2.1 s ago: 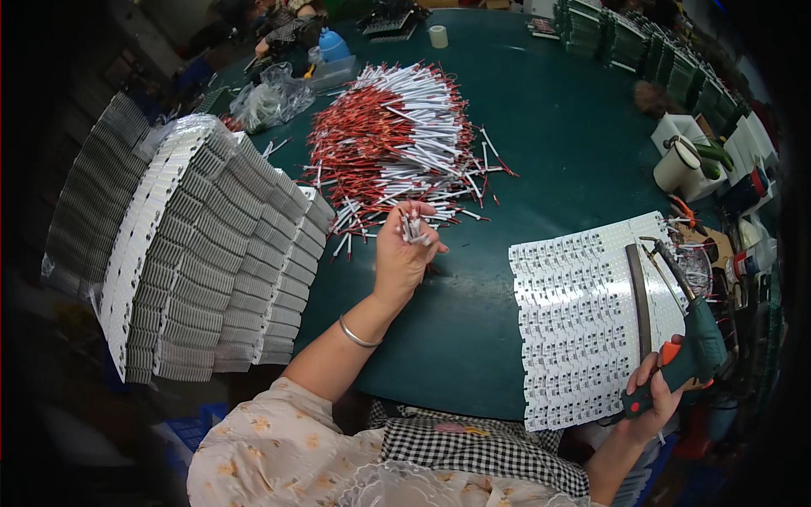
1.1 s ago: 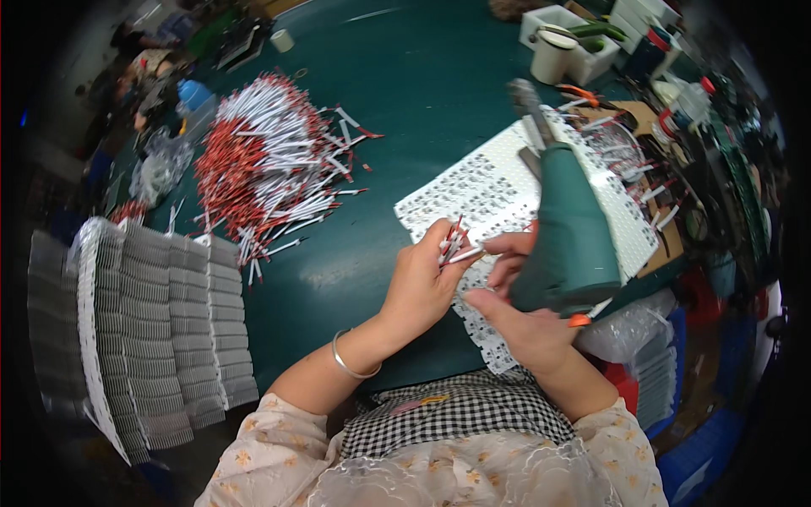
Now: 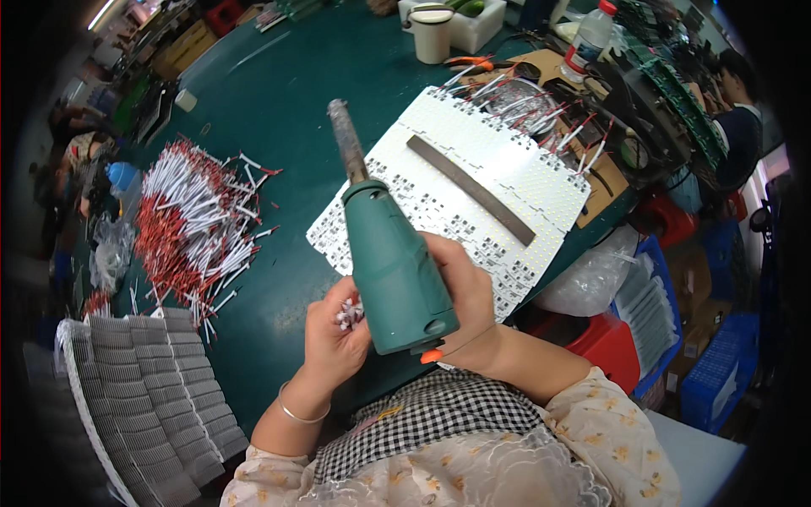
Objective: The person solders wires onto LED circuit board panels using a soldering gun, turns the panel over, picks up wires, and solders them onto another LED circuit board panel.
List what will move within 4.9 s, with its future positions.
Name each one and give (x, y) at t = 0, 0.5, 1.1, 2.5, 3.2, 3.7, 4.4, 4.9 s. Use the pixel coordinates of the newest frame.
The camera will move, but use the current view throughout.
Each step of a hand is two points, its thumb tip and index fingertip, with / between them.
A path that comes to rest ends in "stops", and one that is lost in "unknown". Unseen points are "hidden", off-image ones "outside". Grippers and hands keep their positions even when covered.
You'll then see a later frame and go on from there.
green soldering gun: (390, 260) (537, 188) (459, 213) (427, 232) (441, 221) (442, 241) (448, 203) (443, 188)
small bunch of red and white wires: (350, 313) (275, 286) (319, 273) (323, 270) (318, 270) (316, 274) (319, 276) (311, 256)
left hand: (372, 301)/(371, 280) (286, 266)/(292, 256) (307, 273)/(319, 250) (313, 271)/(318, 242) (306, 271)/(318, 247) (305, 272)/(320, 249) (310, 272)/(319, 251) (308, 250)/(312, 228)
right hand: (388, 317)/(415, 232) (496, 251)/(501, 199) (448, 274)/(455, 235) (411, 295)/(416, 261) (408, 282)/(433, 251) (425, 309)/(427, 269) (414, 263)/(441, 238) (415, 258)/(439, 222)

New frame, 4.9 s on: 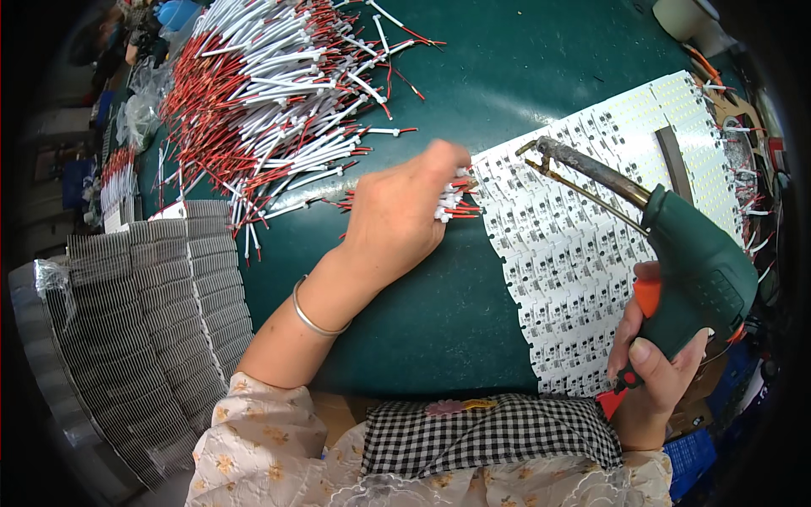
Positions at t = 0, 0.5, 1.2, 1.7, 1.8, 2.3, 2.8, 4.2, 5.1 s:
green soldering gun: (696, 256) (677, 257) (642, 257) (686, 262) (684, 267) (652, 284) (637, 290) (684, 260) (653, 256)
small bunch of red and white wires: (449, 200) (457, 215) (460, 214) (462, 216) (461, 214) (454, 213) (459, 224) (467, 216) (472, 219)
left hand: (445, 185)/(469, 162) (433, 197)/(476, 175) (435, 197)/(470, 175) (437, 196)/(473, 174) (435, 195)/(472, 174) (430, 201)/(480, 183) (441, 204)/(481, 184) (441, 196)/(480, 173) (448, 199)/(487, 175)
right hand: (638, 342)/(646, 264) (618, 330)/(637, 264) (585, 328)/(607, 269) (625, 329)/(642, 268) (623, 337)/(639, 274) (589, 351)/(608, 295) (575, 356)/(589, 325) (632, 328)/(642, 265) (600, 328)/(614, 273)

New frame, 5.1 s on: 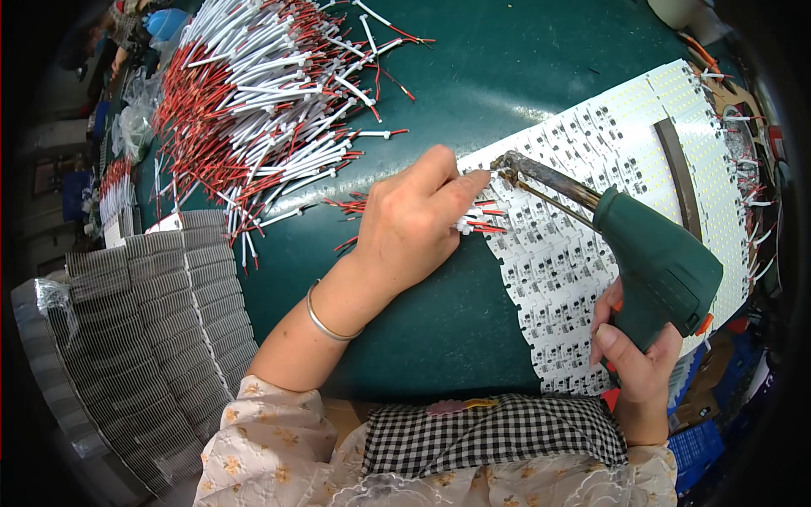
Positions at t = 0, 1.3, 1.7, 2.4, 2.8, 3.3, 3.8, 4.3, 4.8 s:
green soldering gun: (655, 253) (664, 279) (647, 291) (738, 268) (704, 262) (688, 255) (683, 254) (664, 253) (712, 263)
small bunch of red and white wires: (468, 221) (459, 214) (464, 223) (413, 176) (481, 201) stops
left hand: (443, 200)/(482, 175) (431, 201)/(484, 182) (435, 204)/(486, 183) (425, 160)/(442, 133) (453, 181)/(496, 159) (461, 183)/(494, 161) (459, 183)/(498, 165) stops
right hand: (601, 329)/(615, 271) (606, 349)/(624, 288) (587, 360)/(611, 302) (687, 349)/(691, 269) (649, 339)/(665, 259) (637, 328)/(651, 258) (629, 323)/(644, 261) (609, 323)/(627, 263) (662, 328)/(672, 262)

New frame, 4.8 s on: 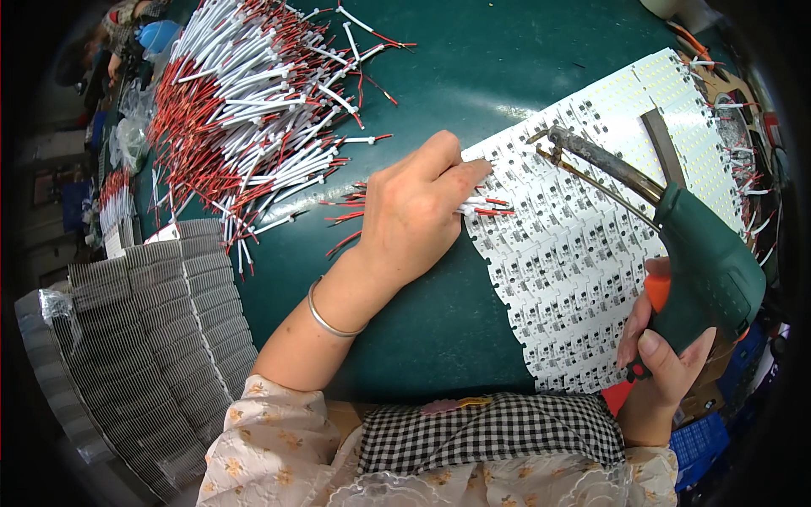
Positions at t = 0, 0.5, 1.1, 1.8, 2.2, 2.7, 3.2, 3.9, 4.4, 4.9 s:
green soldering gun: (706, 257) (672, 272) (684, 279) (770, 287) (749, 265) (761, 258) (757, 258) (758, 259) (733, 263) (683, 251)
small bunch of red and white wires: (469, 205) (463, 203) (475, 219) (367, 143) (314, 126) (446, 152) (637, 254) (583, 346) (478, 201) (474, 197)
left hand: (450, 182)/(478, 171) (442, 188)/(492, 175) (455, 193)/(491, 173) (415, 125)/(431, 121) (291, 55)/(340, 32) (367, 22)/(522, 36) (695, 230)/(687, 195) (598, 334)/(631, 300) (465, 184)/(494, 161) (461, 183)/(494, 161)
right hand: (652, 325)/(664, 257) (616, 341)/(633, 277) (617, 346)/(637, 283) (712, 371)/(730, 275) (697, 344)/(704, 257) (675, 324)/(707, 228) (638, 288)/(722, 213) (645, 295)/(711, 227) (677, 327)/(690, 251) (626, 324)/(639, 258)

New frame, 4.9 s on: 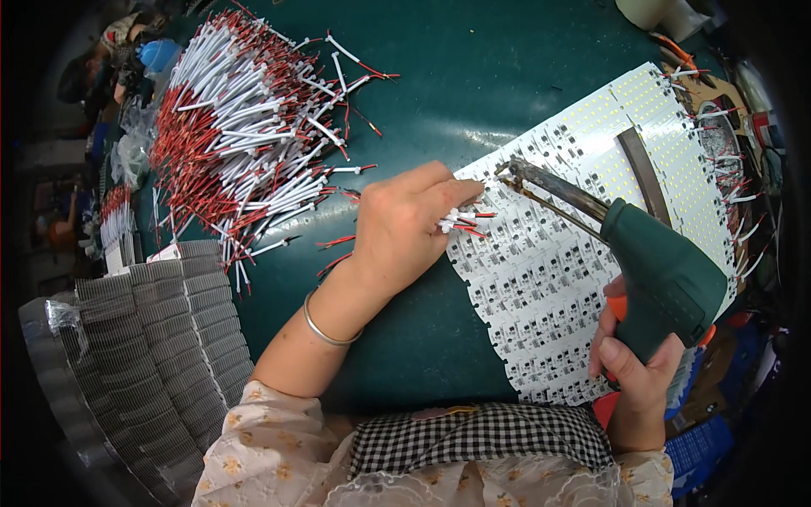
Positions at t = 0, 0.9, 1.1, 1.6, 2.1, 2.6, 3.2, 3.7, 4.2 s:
green soldering gun: (660, 266) (685, 263) (686, 278) (649, 288) (667, 269) (711, 259) (720, 264) (740, 263) (757, 245)
small bunch of red and white wires: (454, 222) (456, 229) (463, 225) (459, 238) (460, 239) (487, 220) (480, 212) (484, 200) (483, 204)
left hand: (443, 208)/(472, 187) (453, 210)/(472, 191) (453, 206)/(474, 186) (455, 220)/(481, 200) (454, 219)/(473, 196) (476, 220)/(482, 192) (473, 215)/(482, 200) (465, 201)/(487, 178) (467, 201)/(489, 182)
right hand: (601, 339)/(617, 274) (627, 342)/(646, 265) (625, 348)/(641, 276) (595, 357)/(612, 293) (614, 346)/(629, 282) (661, 333)/(663, 268) (668, 333)/(669, 269) (683, 343)/(685, 273) (699, 334)/(714, 242)

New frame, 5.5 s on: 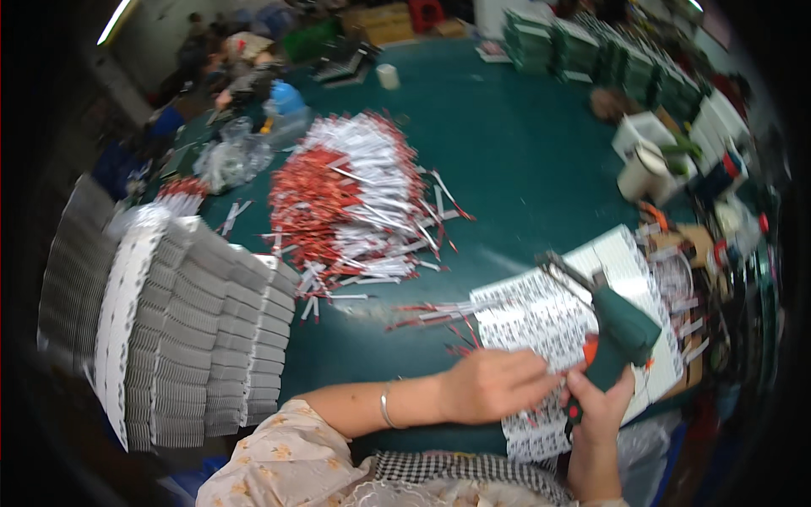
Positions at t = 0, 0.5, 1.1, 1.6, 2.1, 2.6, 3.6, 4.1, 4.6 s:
green soldering gun: (622, 326) (650, 345) (637, 344) (623, 342) (618, 336) (598, 342) (615, 353) (602, 360) (642, 342)
small bunch of red and white wires: (501, 378) (486, 342) (486, 312) (494, 316) (496, 312) (497, 316) (489, 312) stops
left hand: (530, 390)/(553, 373) (486, 319)/(517, 307) (480, 301)/(505, 291) (486, 304)/(507, 293) (483, 303)/(506, 290) (482, 307)/(508, 291) stops
right hand: (570, 373)/(593, 335) (605, 385)/(620, 348) (598, 390)/(613, 350) (587, 384)/(598, 350) (583, 374)/(592, 346) (564, 382)/(576, 352) (582, 388)/(592, 364) (564, 397)/(579, 369) (610, 380)/(623, 355)

